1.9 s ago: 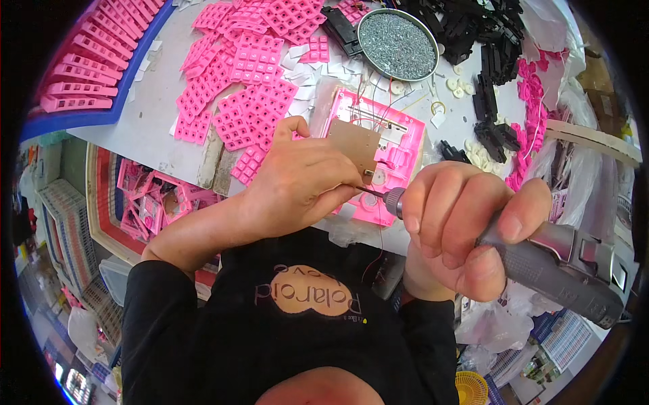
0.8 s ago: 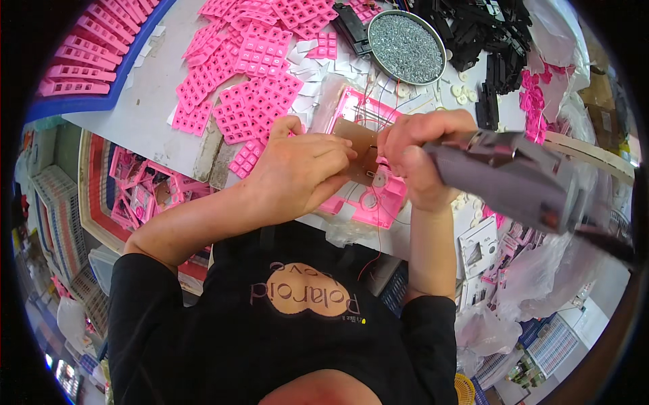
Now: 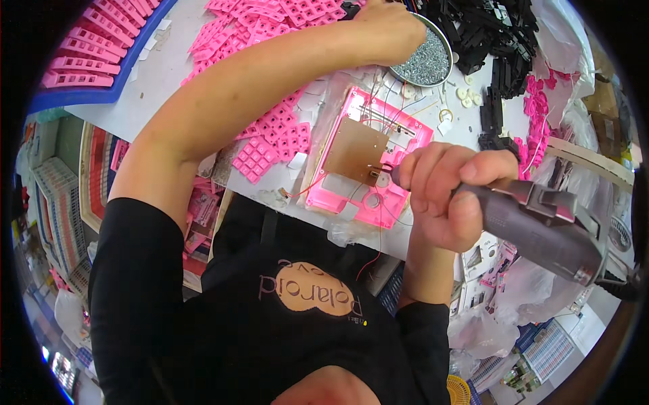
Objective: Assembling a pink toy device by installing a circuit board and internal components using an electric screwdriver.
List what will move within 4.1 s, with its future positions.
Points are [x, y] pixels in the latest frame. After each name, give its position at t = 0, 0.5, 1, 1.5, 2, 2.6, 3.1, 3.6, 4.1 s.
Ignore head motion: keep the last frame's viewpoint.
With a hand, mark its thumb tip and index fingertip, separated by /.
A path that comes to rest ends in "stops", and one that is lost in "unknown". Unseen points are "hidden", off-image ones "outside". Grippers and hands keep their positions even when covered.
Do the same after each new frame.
gray electric screwdriver: [517, 221] [479, 235] [505, 231] [526, 239] [502, 241] [471, 163] [573, 191] [570, 226] [541, 285]
left hand: [400, 48]/[397, 44] [413, 53]/[403, 50] [406, 51]/[404, 48] [423, 69]/[423, 62] [343, 173]/[343, 165] [323, 194]/[333, 173] [386, 83]/[384, 72] [416, 50]/[408, 41] [374, 206]/[381, 199]
right hand: [453, 202]/[471, 165] [371, 205]/[398, 187] [453, 215]/[466, 177] [482, 226]/[507, 181] [449, 242]/[478, 183] [350, 118]/[381, 111] [549, 155]/[564, 105] [548, 190]/[567, 155] [503, 287]/[523, 245]

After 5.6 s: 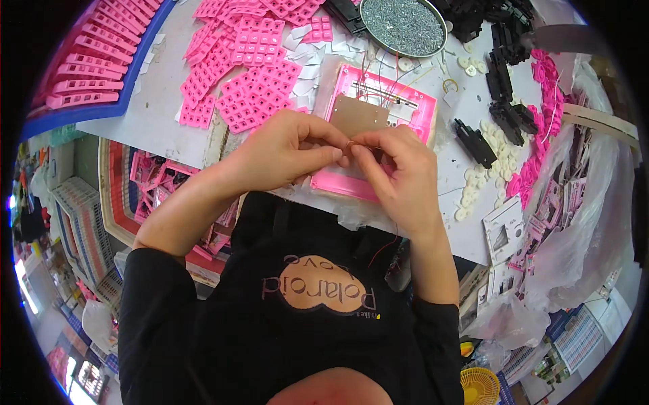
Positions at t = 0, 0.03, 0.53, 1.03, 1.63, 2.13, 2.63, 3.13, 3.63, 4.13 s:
small copper plate on a red wire: [347, 151] [346, 150] [351, 151] [350, 154] [349, 152] [351, 155] [345, 157] [348, 161] [342, 169] [342, 167]
left hand: [338, 154]/[343, 155] [338, 155]/[344, 156] [340, 162]/[343, 149] [336, 163]/[338, 150] [333, 161]/[337, 152] [341, 166]/[339, 165] [330, 156]/[334, 152] [335, 168]/[343, 154] [338, 160]/[349, 149] [338, 160]/[346, 148]
right hand: [359, 154]/[363, 142] [356, 154]/[361, 146] [355, 156]/[359, 151] [358, 155]/[361, 152] [357, 156]/[360, 152] [360, 165]/[362, 151] [356, 173]/[359, 164] [355, 176]/[356, 163] [349, 187]/[351, 171] [352, 187]/[346, 169]

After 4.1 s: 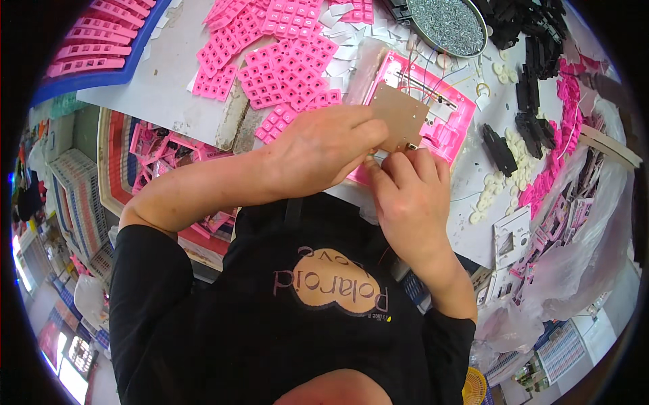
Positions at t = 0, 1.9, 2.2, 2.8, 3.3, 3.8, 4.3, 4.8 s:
left hand: [368, 150]/[380, 138] [383, 176]/[398, 167] [382, 195]/[397, 188] [371, 194]/[394, 189] [374, 198]/[413, 197] [372, 203]/[407, 194] [420, 97]/[419, 83] [368, 72]/[363, 64]
right hand: [378, 179]/[374, 159] [416, 192]/[422, 190] [419, 198]/[430, 198] [411, 204]/[420, 201] [413, 217]/[419, 196] [438, 176]/[438, 153] [443, 120]/[443, 114] [410, 83]/[430, 89]

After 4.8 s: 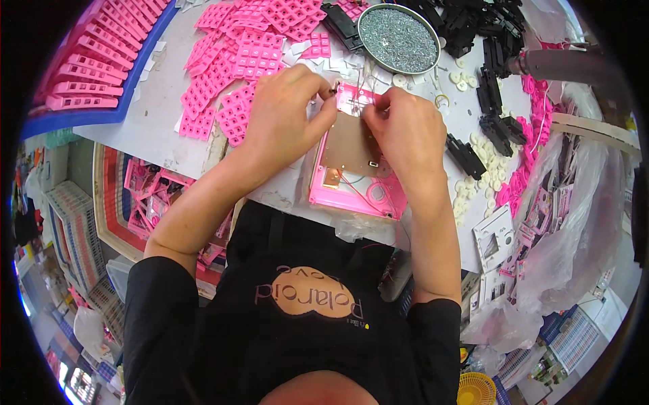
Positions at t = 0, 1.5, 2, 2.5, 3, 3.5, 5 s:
long black plastic mechanism: [495, 135] [495, 135] [495, 135] [495, 135] [495, 135] [495, 135] [385, 183]
left hand: [329, 103]/[323, 96] [374, 127]/[377, 123] [370, 147]/[372, 141] [379, 124]/[378, 114] [371, 120]/[369, 112] [385, 90]/[383, 81] [352, 203]/[371, 177]
right hand: [370, 107]/[389, 110] [385, 165]/[395, 167] [393, 162]/[398, 154] [394, 138]/[399, 131] [398, 165]/[390, 139] [391, 174]/[393, 146] [397, 209]/[408, 158]

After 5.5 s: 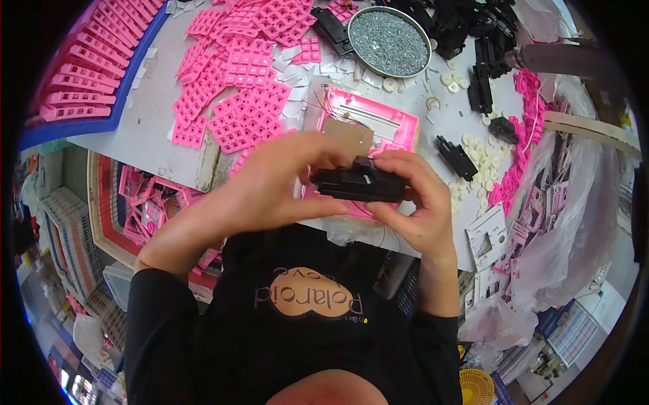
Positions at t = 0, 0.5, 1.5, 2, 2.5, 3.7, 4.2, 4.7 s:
long black plastic mechanism: [361, 182] [374, 178] [358, 148] [352, 147] [344, 152] [352, 152] stops
left hand: [330, 191]/[336, 151] [339, 103]/[347, 89] [342, 126]/[348, 119] [343, 131]/[344, 120] [337, 140]/[342, 132] [336, 139]/[332, 129] [343, 136]/[334, 126] [346, 137]/[334, 124]
right hand: [371, 203]/[380, 160] [379, 198]/[392, 161] [373, 163]/[384, 132] [369, 136]/[374, 127] [362, 158]/[363, 144] [359, 166]/[369, 136] [357, 165]/[364, 137] [357, 161]/[369, 132]

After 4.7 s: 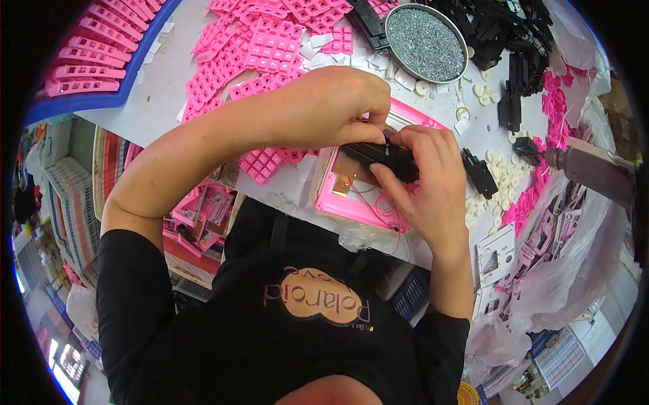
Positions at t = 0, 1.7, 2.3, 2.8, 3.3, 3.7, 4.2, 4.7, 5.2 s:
gray electric screwdriver: [598, 174] [598, 174] [598, 174] [598, 174] [593, 160] [583, 178] [516, 202] [493, 227] [469, 238]
left hand: [374, 139]/[363, 124] [377, 136]/[369, 122] [379, 130]/[378, 120] [378, 129]/[371, 122] [382, 135]/[384, 110] [353, 169]/[379, 130] [359, 181]/[376, 136] [362, 182]/[378, 140] [365, 183]/[376, 144]
right hand: [382, 167]/[400, 139] [381, 167]/[398, 137] [381, 166]/[397, 144] [379, 170]/[398, 136] [615, 172]/[608, 118] [575, 171]/[589, 108] [462, 212]/[491, 160] [428, 228]/[463, 194] [403, 236]/[437, 207]

